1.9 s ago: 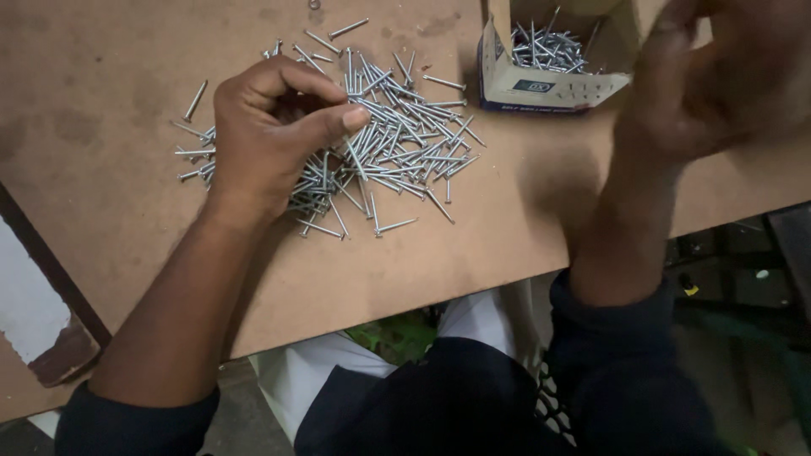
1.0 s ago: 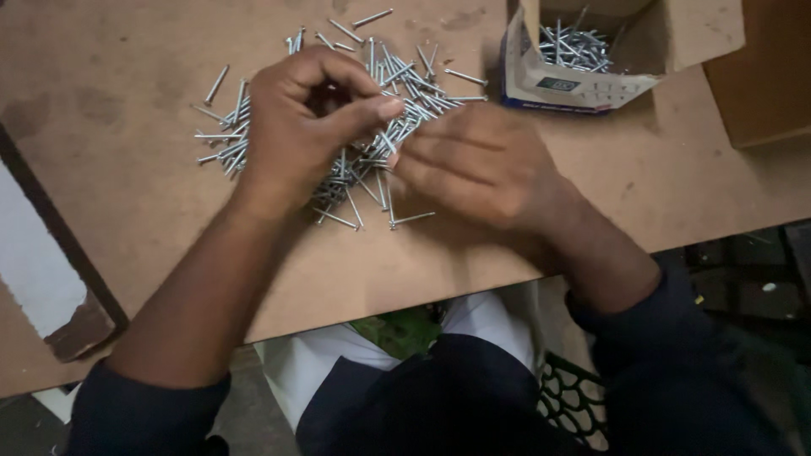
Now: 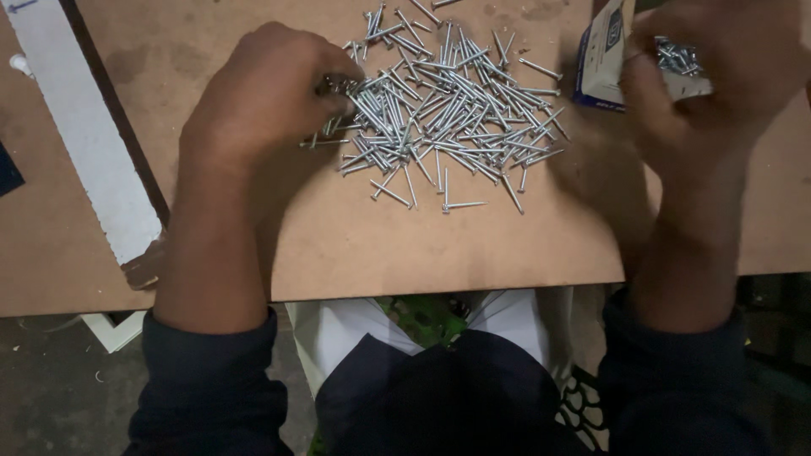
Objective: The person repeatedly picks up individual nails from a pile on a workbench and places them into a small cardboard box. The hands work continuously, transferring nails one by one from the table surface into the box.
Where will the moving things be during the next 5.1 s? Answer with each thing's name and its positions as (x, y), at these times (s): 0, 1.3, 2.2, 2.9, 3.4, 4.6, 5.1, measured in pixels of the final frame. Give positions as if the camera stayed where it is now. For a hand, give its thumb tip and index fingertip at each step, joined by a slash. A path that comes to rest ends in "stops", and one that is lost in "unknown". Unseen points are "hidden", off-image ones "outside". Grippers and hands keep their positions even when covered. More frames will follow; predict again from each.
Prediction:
silver nail: hidden hidden hidden (487, 90) outside hidden hidden
left hand: (346, 101)/(355, 68) (452, 88)/(453, 64) (451, 88)/(459, 71) (455, 95)/(466, 78) (446, 82)/(451, 65) (456, 105)/(458, 87) (446, 90)/(444, 74)
right hand: (656, 68)/(657, 47) (535, 85)/(541, 74) (487, 125)/(498, 100) (523, 102)/(537, 84) outside (540, 107)/(538, 86) (740, 33)/outside

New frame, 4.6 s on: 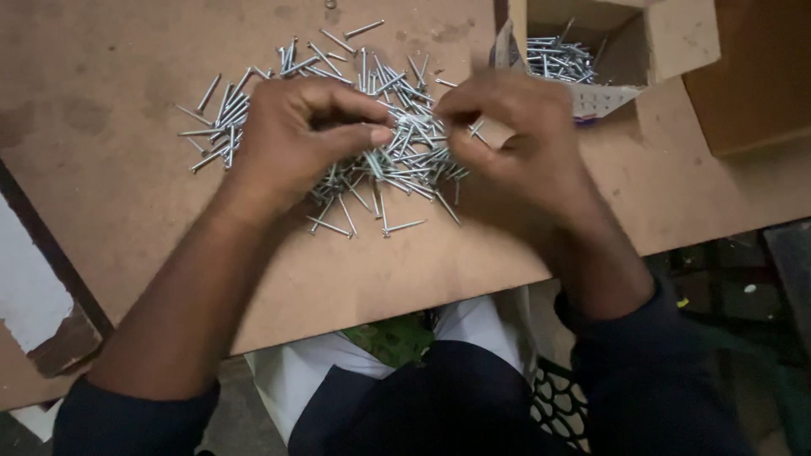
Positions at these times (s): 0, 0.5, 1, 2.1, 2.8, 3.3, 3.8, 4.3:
small bunch of silver nails: (375, 161) (363, 148) (382, 152) (359, 129) (379, 151) (358, 134) (365, 137) hidden
silver nail: hidden hidden hidden hidden (397, 134) (658, 16) hidden hidden
left hand: (383, 134)/(382, 117) (371, 120)/(367, 105) (384, 125)/(392, 110) (357, 98)/(362, 81) (381, 121)/(389, 100) (359, 99)/(361, 72) (362, 102)/(369, 81) (366, 115)/(390, 98)
right hand: (462, 128)/(456, 109) (621, 47)/(627, 10) (413, 149)/(419, 129) (622, 40)/outside (409, 163)/(404, 143) (680, 45)/(681, 27) (446, 138)/(450, 110) (424, 152)/(409, 131)

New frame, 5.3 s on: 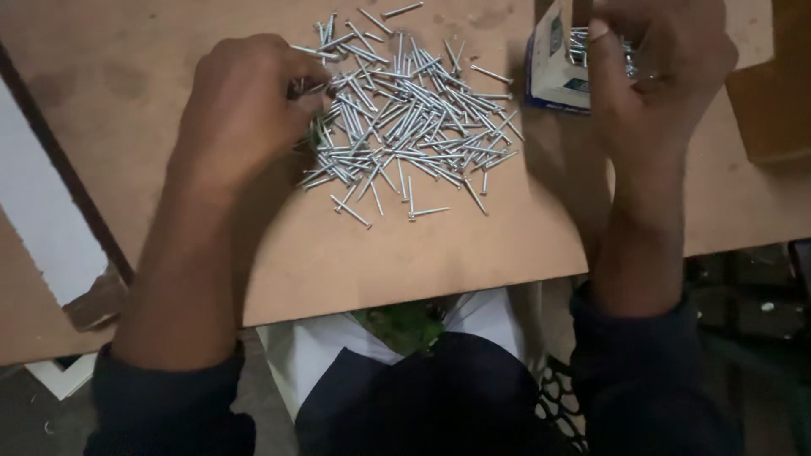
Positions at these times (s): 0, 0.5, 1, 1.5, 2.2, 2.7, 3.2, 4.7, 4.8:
left hand: (318, 103)/(319, 72) (306, 44)/(304, 27) (370, 91)/(380, 73) (334, 74)/(333, 52) (332, 122)/(331, 45) (310, 107)/(314, 80) (311, 50)/(305, 32) (282, 141)/(293, 132) (292, 124)/(302, 115)
right hand: (614, 40)/(612, 29) (489, 110)/(489, 90) (411, 101)/(404, 76) (731, 17)/outside (399, 157)/(382, 131) (458, 132)/(452, 91) (742, 98)/(786, 61) (503, 223)/(508, 210) (501, 224)/(505, 210)

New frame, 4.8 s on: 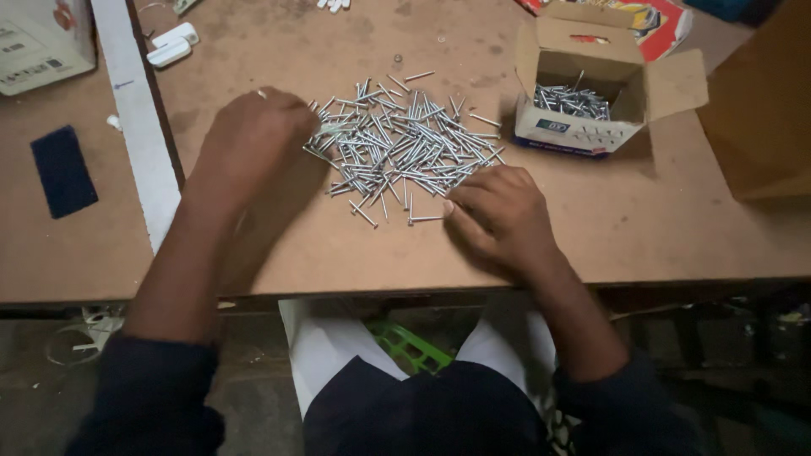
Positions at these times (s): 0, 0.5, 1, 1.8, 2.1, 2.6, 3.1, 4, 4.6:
silver nail: (329, 128) (409, 76) (422, 93) hidden hidden hidden hidden hidden hidden
silver nail: hidden hidden hidden (422, 98) (433, 103) (534, 53) hidden hidden hidden
left hand: (304, 131)/(311, 126) (408, 97)/(415, 99) (416, 113)/(422, 107) (410, 114)/(411, 98) (420, 117)/(424, 98) (422, 113)/(425, 92) (425, 115)/(427, 95) (377, 94)/(381, 71) (395, 130)/(410, 102)
right hand: (450, 210)/(454, 199) (436, 191)/(441, 178) (428, 121)/(429, 101) (501, 91)/(501, 67) (447, 116)/(450, 97) (558, 66)/(561, 53) (549, 64)/(553, 56) (632, 54)/(634, 50) (520, 103)/(507, 89)

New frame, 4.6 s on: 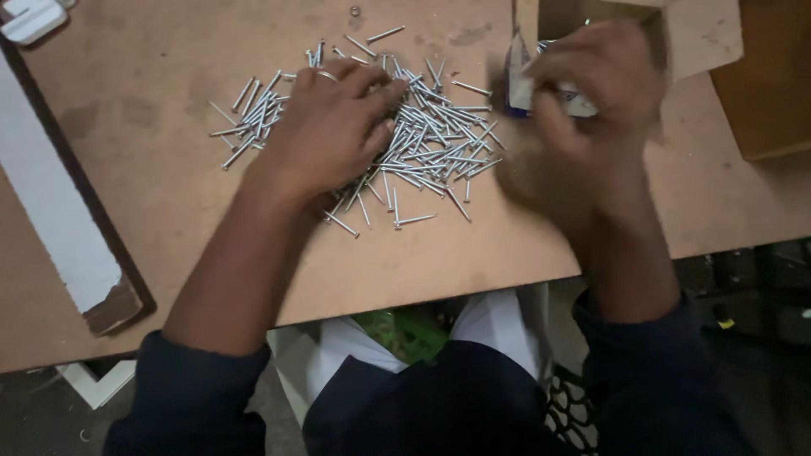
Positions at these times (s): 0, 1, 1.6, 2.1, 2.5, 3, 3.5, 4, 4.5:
silver nail: hidden (437, 96) (702, 9) hidden hidden hidden hidden hidden hidden
silver nail: hidden hidden hidden hidden hidden hidden (439, 123) (426, 177) (530, 92)
left hand: (386, 124)/(401, 87) (405, 108)/(418, 83) (393, 99)/(404, 76) (407, 112)/(417, 89) (420, 111)/(424, 88) (400, 101)/(404, 76) (423, 124)/(435, 56) (430, 152)/(452, 80) (412, 110)/(429, 55)
right hand: (550, 90)/(538, 74) (457, 110)/(462, 82) (737, 39)/(759, 19) (493, 104)/(496, 76) (482, 110)/(484, 94) (687, 55)/(701, 30) (449, 139)/(454, 114) (452, 157)/(449, 137) (566, 100)/(574, 88)

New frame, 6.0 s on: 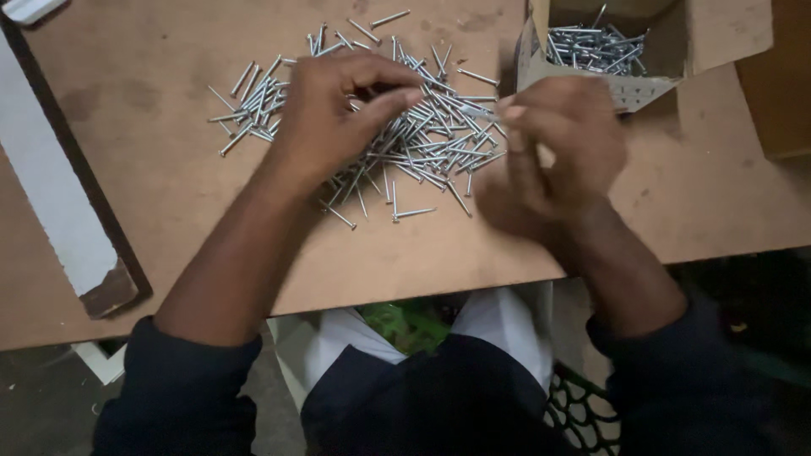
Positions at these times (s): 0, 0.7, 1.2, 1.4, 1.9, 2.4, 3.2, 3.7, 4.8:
silver nail: (479, 113) (785, 34) (710, 11) hidden hidden hidden hidden hidden hidden
left hand: (411, 99)/(409, 87) (399, 159)/(392, 123) (378, 151)/(383, 129) (376, 144)/(378, 121) (421, 153)/(406, 116) (338, 46)/(321, 36) (355, 103)/(345, 87) (412, 121)/(412, 107) (287, 61)/(293, 55)
right hand: (515, 121)/(520, 112) (798, 72)/(803, 44) (746, 26)/(758, 10) (711, 25)/(731, 6) (465, 148)/(461, 134) (676, 51)/(702, 20) (560, 94)/(570, 81) (468, 140)/(461, 108) (548, 76)/(549, 74)

